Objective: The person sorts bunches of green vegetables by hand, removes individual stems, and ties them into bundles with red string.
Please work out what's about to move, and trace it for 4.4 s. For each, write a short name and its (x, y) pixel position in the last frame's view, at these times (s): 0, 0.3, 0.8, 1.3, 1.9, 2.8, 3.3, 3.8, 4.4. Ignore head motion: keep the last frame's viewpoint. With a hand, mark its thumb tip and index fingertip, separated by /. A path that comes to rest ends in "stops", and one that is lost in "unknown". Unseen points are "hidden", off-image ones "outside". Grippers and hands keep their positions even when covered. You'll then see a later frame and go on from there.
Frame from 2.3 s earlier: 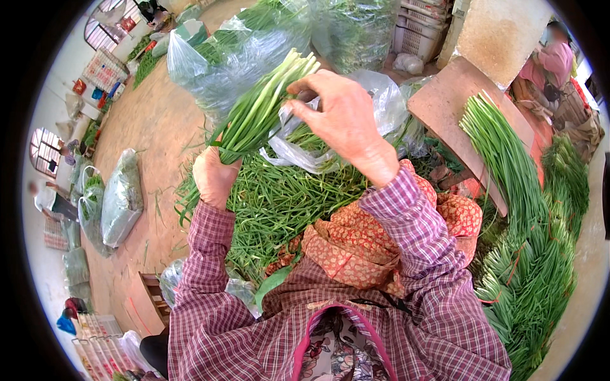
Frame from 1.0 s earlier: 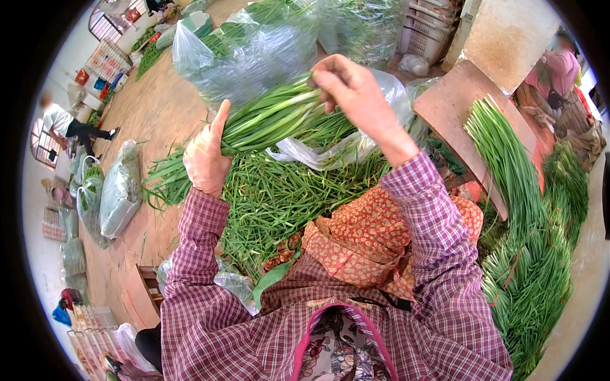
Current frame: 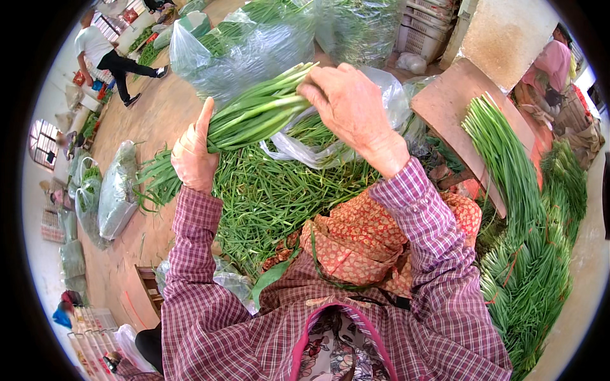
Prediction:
small bunch of green chives: (243, 120) (245, 120) (244, 119) (248, 115) (247, 120) (240, 133) (252, 139) (294, 114) (330, 177)
left hand: (212, 140)/(210, 99) (212, 136)/(211, 98) (212, 132)/(210, 98) (214, 133)/(212, 95) (206, 135)/(210, 100) (246, 172)/(263, 131) (257, 184)/(281, 145) (314, 147)/(334, 109) (260, 150)/(250, 112)
right hand: (303, 89)/(311, 86) (304, 116)/(313, 107) (302, 123)/(310, 109) (307, 99)/(299, 100) (322, 98)/(321, 91) (346, 98)/(350, 98) (317, 50)/(323, 47) (351, 6)/(315, 14) (310, 80)/(302, 60)

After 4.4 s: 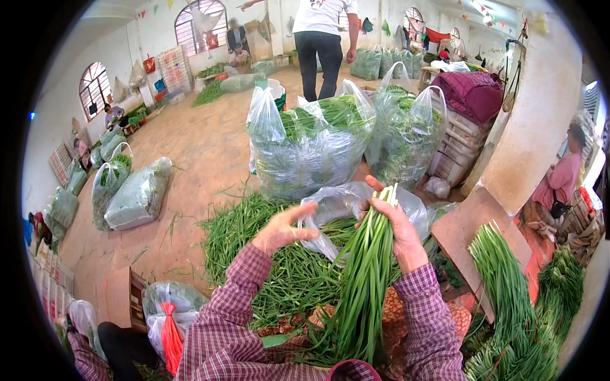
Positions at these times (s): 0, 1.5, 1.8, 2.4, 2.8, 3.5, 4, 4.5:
small bunch of green chives: (366, 271) (348, 292) (345, 305) (290, 190) (293, 194) (303, 183) (296, 178) (300, 195)
left hand: (315, 237)/(313, 203) (330, 245)/(354, 229) (339, 246)/(353, 231) (235, 116)/(245, 106) (246, 120)/(253, 115) (278, 109)/(283, 108) (230, 103)/(239, 98) (231, 115)/(228, 113)
right hand: (374, 200)/(370, 181) (325, 230)/(318, 223) (312, 239)/(307, 235) (357, 260)/(348, 238) (380, 227)/(379, 222) (338, 235)/(333, 226) (386, 271)/(389, 269) (395, 226)/(393, 223)

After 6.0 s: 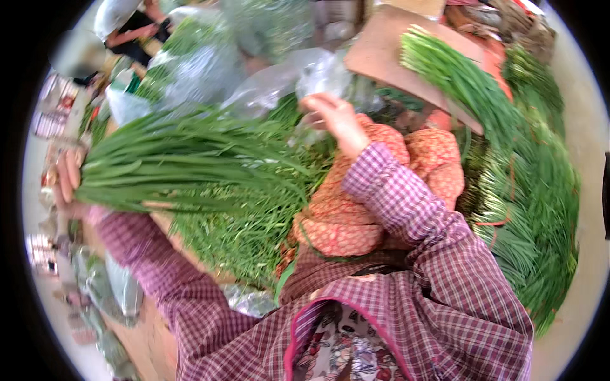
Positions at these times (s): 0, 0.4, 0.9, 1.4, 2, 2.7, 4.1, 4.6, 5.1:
small bunch of green chives: (176, 160) (168, 91) outside (451, 47) hidden hidden hidden hidden hidden
single chive stem: hidden hidden hidden hidden hidden hidden (411, 53) (418, 18) (446, 71)
left hand: (58, 182)/(59, 179) (140, 46)/(143, 29) unknown
right hand: (300, 106)/(296, 108) (179, 137)/(183, 19) outside (457, 60)/(453, 38) (441, 73)/(452, 41) (435, 65)/(444, 42) (428, 76)/(444, 42) (436, 61)/(441, 43) (439, 64)/(440, 39)

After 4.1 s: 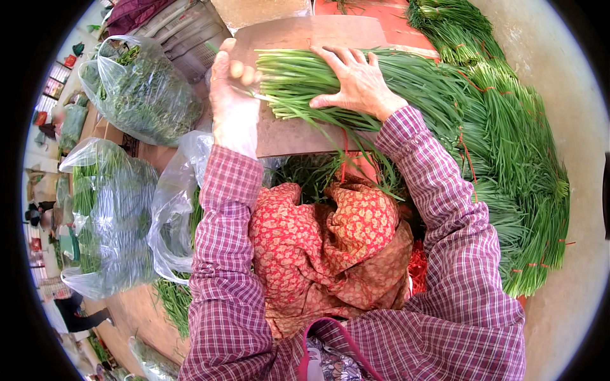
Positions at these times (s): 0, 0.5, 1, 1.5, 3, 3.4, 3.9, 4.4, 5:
large bunch of green chives: (357, 88) (364, 88) (366, 91) (363, 85) (387, 87) (387, 85) (398, 87) (411, 92) (401, 79)
red string: (345, 148) (345, 148) (345, 148) (345, 148) (345, 148) (357, 125) (362, 137) (366, 103) (339, 84)
single chive stem: (272, 99) (205, 118) (323, 96) hidden hidden hidden hidden hidden hidden
right hand: (308, 108)/(311, 48) (311, 82)/(312, 46) (312, 91)/(307, 45) (312, 93)/(301, 52) (372, 161)/(362, 148) (356, 152)/(353, 143) (362, 162)/(357, 154) (335, 79)/(334, 74) (331, 55)/(334, 48)

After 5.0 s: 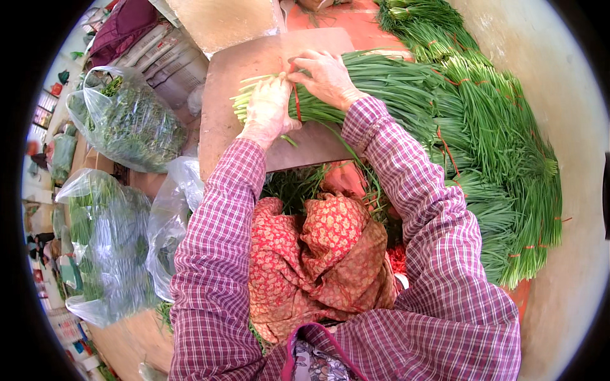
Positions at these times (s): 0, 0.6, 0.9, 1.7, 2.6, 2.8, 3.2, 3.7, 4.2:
large bunch of green chives: (357, 86) (360, 92) (346, 98) (359, 98) (365, 93) (364, 94) (358, 94) (349, 101) (300, 121)
red string: (297, 100) (296, 100) (280, 107) (299, 115) (302, 118) (299, 120) (293, 122) (277, 121) (246, 127)
left hand: (295, 127)/(288, 77) (277, 71)/(269, 69) (276, 77)/(272, 75) (292, 86)/(292, 83) (297, 107)/(294, 89) (304, 118)/(293, 86) (304, 117)/(294, 88) (298, 139)/(288, 87) (270, 130)/(256, 108)
right hand: (290, 73)/(293, 66) (293, 85)/(297, 83) (283, 90)/(286, 86) (293, 98)/(300, 94) (295, 96)/(303, 91) (294, 96)/(302, 90) (294, 90)/(298, 88) (300, 78)/(301, 82) (254, 81)/(255, 84)

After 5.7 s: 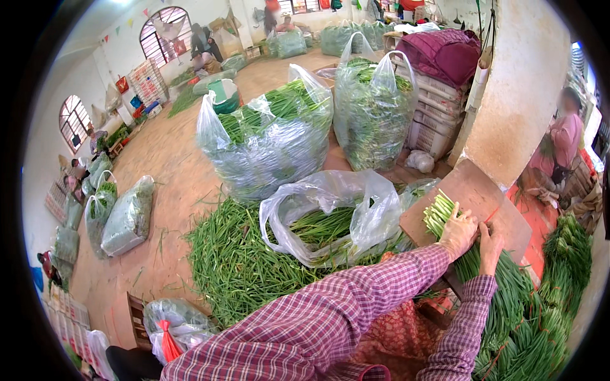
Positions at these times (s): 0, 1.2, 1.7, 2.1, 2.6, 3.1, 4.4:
large bunch of green chives: (472, 257) (452, 182) (514, 205) (500, 205) (514, 225) (511, 273) (508, 281)
red string: hidden (448, 251) (486, 244) (486, 251) (486, 258) (496, 270) (497, 246)
left hand: (475, 234)/(475, 220) (434, 140)/(458, 148) (511, 190)/(508, 170) (481, 239)/(490, 203) (510, 238)/(519, 214) (510, 271)/(518, 222) (472, 271)/(491, 243)
right hand: (484, 223)/(483, 224) (486, 240)/(479, 241) (522, 237)/(517, 233) (508, 244)/(501, 244) (512, 252)/(506, 251) (508, 278)/(505, 271) (519, 229)/(514, 225)

